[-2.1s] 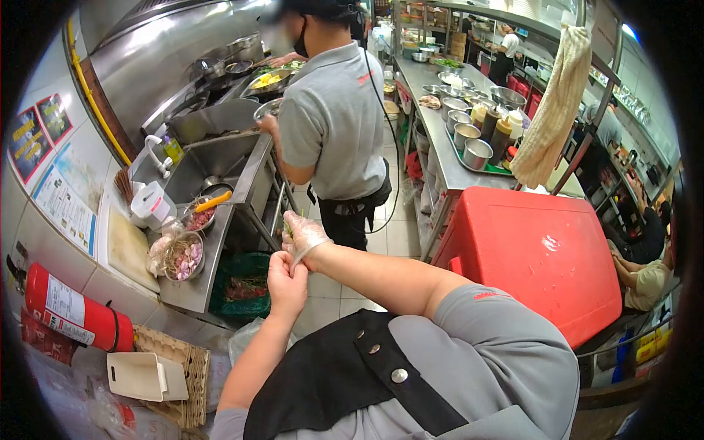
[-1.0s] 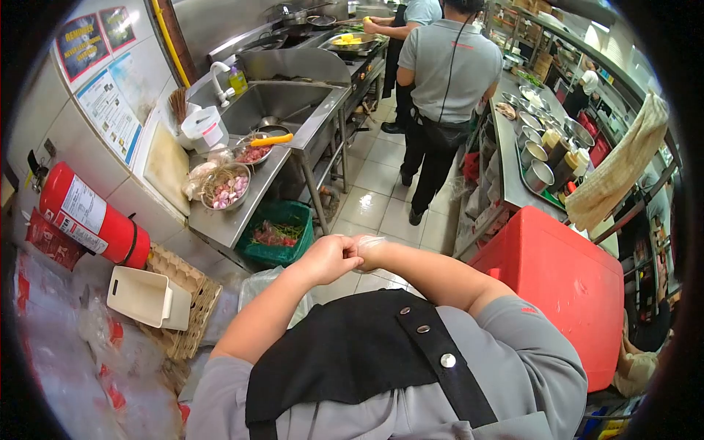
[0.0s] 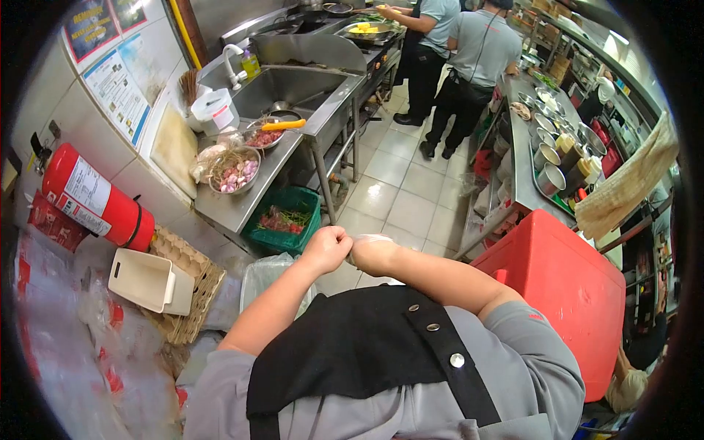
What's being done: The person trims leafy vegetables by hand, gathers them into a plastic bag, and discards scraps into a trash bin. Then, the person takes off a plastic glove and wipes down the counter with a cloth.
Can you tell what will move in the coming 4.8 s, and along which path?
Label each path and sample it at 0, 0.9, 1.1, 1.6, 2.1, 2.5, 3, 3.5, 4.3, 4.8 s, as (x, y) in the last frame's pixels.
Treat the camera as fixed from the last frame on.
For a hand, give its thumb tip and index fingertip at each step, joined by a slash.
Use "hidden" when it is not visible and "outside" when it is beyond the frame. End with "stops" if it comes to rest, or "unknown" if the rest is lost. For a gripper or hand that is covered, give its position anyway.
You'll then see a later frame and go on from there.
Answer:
clear plastic glove with green vegetable scraps: (370, 242) (353, 231) (357, 236) (353, 241) (335, 247) (304, 247) hidden hidden hidden hidden
left hand: (346, 240)/(342, 247) (310, 234)/(314, 244) (319, 240)/(327, 245) (351, 257)/(352, 246) (326, 253)/(333, 254) (296, 250)/(302, 254) (270, 269)/(275, 276) (341, 244)/(340, 244) (563, 289)/(564, 266) (559, 262)/(550, 233)
right hand: (366, 263)/(361, 262) (374, 207)/(372, 208) (373, 208)/(374, 210) (355, 213)/(351, 217) (357, 226)/(349, 229) (384, 231)/(378, 239) (559, 331)/(562, 327) (562, 375)/(560, 375) outside outside

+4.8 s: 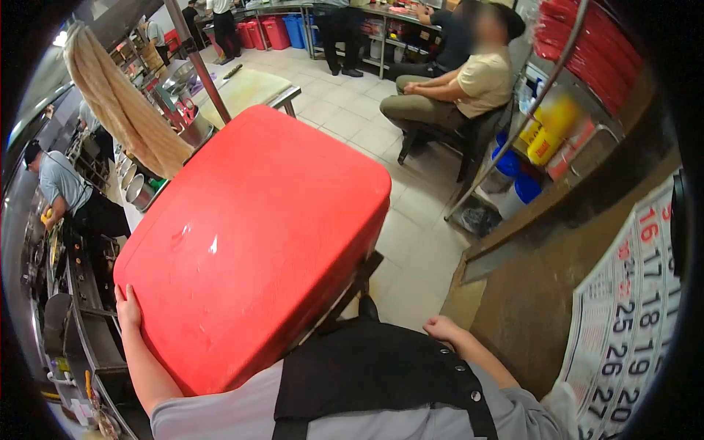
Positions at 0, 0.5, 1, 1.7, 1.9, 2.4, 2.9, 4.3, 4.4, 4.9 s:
purple cloth: hidden (204, 82) (204, 82) (204, 82) (204, 82) (204, 82) (204, 82) (209, 67) (205, 56) (180, 51)
left hand: (126, 285)/(115, 284) (186, 159)/(174, 146) (223, 141)/(204, 145) (248, 76)/(247, 77) (273, 44)/(272, 43) (285, 51)/(280, 51) (212, 48)/(204, 46) (208, 60)/(203, 63) (208, 46)/(202, 48) (195, 73)/(197, 81)
right hand: (422, 328)/(426, 330) (470, 248)/(474, 254) (461, 202)/(463, 203) (410, 115)/(413, 118) (395, 95)/(399, 98) (378, 92)/(381, 93) (305, 57)/(308, 58) (211, 52)/(213, 57) (200, 49)/(203, 55) (180, 42)/(178, 45)

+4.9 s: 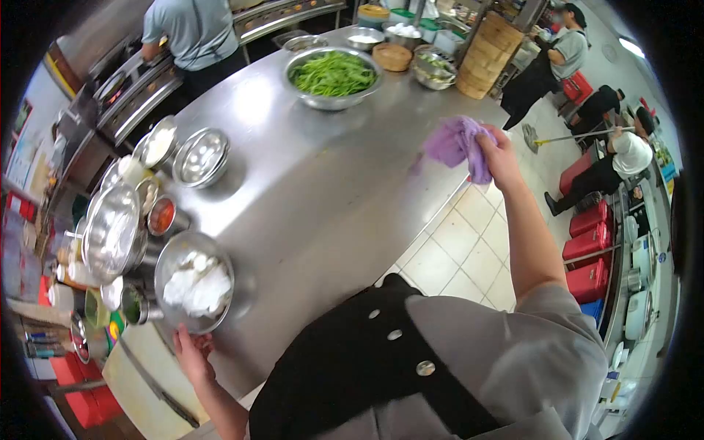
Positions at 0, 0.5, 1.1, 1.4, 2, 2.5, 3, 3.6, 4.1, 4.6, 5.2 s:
purple cloth: (455, 144) (403, 113) (289, 188) (273, 139) (246, 222) (206, 282) (338, 225) (414, 109) (393, 228) (471, 125) (430, 170)
steel bowl with white paper and eggshells: (195, 282) (231, 329) (309, 387) (313, 402) (295, 415) (320, 415) (359, 382) (356, 344) (382, 299) (379, 291) (376, 288)
left hand: (182, 326)/(185, 325) (253, 370)/(256, 361) (345, 411)/(338, 404) (352, 424)/(346, 417) (331, 429)/(328, 424) (354, 426)/(353, 422) (387, 397)/(383, 394) (371, 375)/(367, 373) (377, 328)/(371, 324) (371, 320)/(365, 314) (364, 311)/(365, 315)
right hand: (479, 134)/(472, 131) (411, 135)/(404, 120) (301, 160)/(289, 160) (262, 138)/(254, 123) (261, 217)/(243, 219) (219, 289)/(202, 291) (335, 211)/(322, 223) (422, 114)/(417, 102) (408, 240)/(399, 229) (475, 116)/(473, 117) (441, 149)/(431, 147)

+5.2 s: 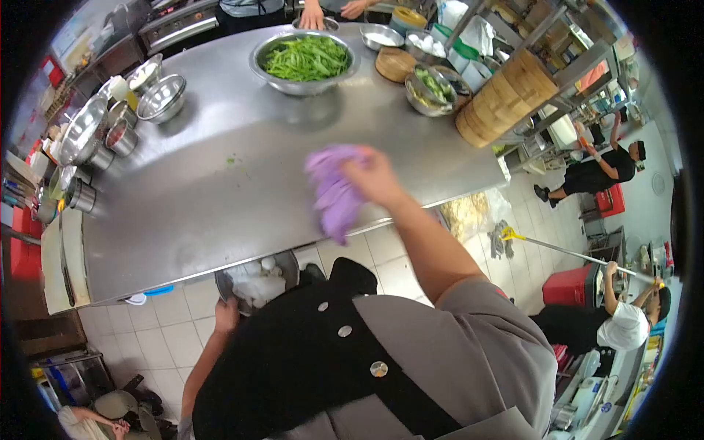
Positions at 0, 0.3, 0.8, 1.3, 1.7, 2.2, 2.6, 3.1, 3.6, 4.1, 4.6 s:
purple cloth: (336, 187) (395, 132) (234, 150) (202, 261) (307, 116) (188, 292) (276, 162) (118, 274) (217, 112) (112, 255) (315, 187)
steel bowl with white paper and eggshells: (257, 280) (250, 290) (242, 292) (240, 294) (230, 305) (217, 312) (184, 327) (153, 315) (142, 320) stops
left hand: (231, 294)/(235, 298) (228, 313)/(233, 309) (229, 320)/(232, 317) (225, 323)/(228, 323) (217, 335)/(219, 332) (207, 342)/(212, 340) (177, 356)/(181, 352) (149, 342)/(156, 339) (144, 345)/(151, 343) (128, 322)/(135, 324) (130, 336)/(135, 336)
right hand: (341, 165)/(334, 159) (381, 132)/(390, 118) (242, 166)/(229, 151) (204, 247)/(191, 242) (312, 93)/(306, 88) (205, 290)/(184, 288) (270, 157)/(269, 145) (132, 282)/(117, 281) (214, 99)/(218, 91) (126, 274)/(114, 268) (306, 200)/(321, 191)

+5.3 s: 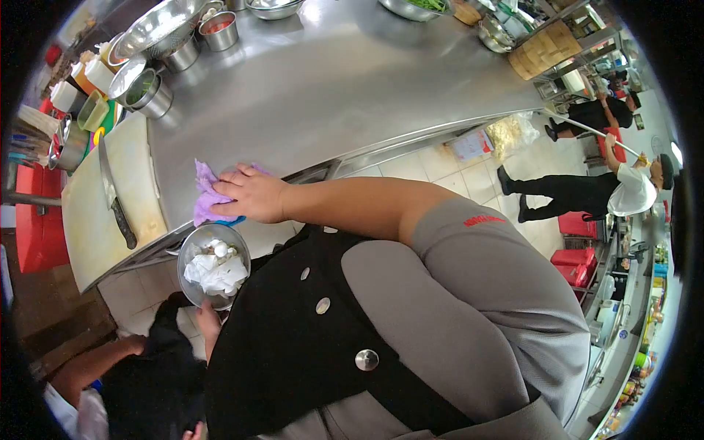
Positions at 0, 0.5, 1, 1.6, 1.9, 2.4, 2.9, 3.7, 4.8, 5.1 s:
purple cloth: (217, 192) (425, 113) (429, 94) (411, 86) (339, 98) (304, 100) (319, 105) stops
steel bowl with white paper and eggshells: (213, 266) (245, 274) (222, 178) (204, 78) (204, 78) (204, 78) (204, 78) (204, 78) hidden hidden
large perforated steel colander: (157, 30) (157, 30) (157, 30) (157, 30) (157, 30) (157, 30) (157, 30) (166, 18) (200, 66) (200, 66)
left hand: (208, 301)/(212, 302) (235, 310)/(233, 309) (213, 223)/(218, 222) (266, 310)/(257, 308) (237, 301)/(228, 298) (86, 202)/(93, 208) outside (165, 46)/(166, 39) (208, 121)/(208, 100) (278, 238)/(330, 226)
right hand: (236, 210)/(215, 209) (444, 129)/(429, 113) (435, 105)/(435, 88) (411, 102)/(414, 83) (338, 116)/(340, 96) (306, 125)/(304, 102) (346, 124)/(353, 102) stops

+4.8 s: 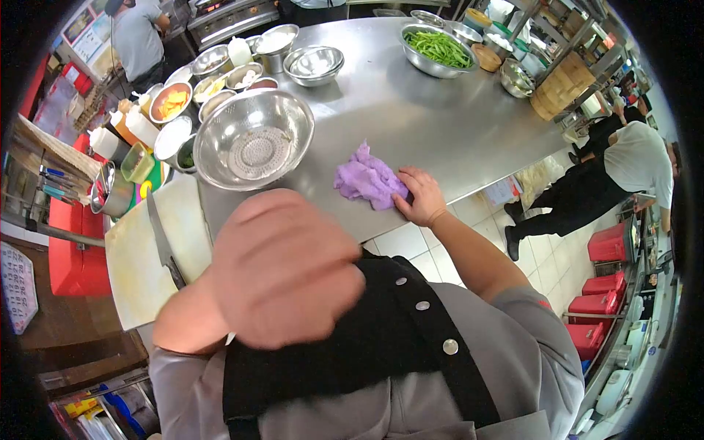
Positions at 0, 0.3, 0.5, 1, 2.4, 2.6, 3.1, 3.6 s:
purple cloth: (368, 179) (368, 179) (367, 179) (366, 179) (373, 39) (383, 32) (336, 45) (337, 102)
left hand: (332, 278)/(340, 273) (414, 376)/(443, 378) (414, 384)/(446, 385) (357, 398)/(389, 402) (263, 235)/(257, 221) (270, 238)/(263, 227) (263, 235)/(256, 217) (255, 231)/(252, 217)
right hand: (396, 196)/(400, 174) (396, 196)/(399, 175) (396, 196)/(400, 175) (395, 196)/(398, 176) (374, 45)/(375, 38) (375, 36)/(377, 31) (343, 54)/(335, 49) (349, 115)/(336, 106)

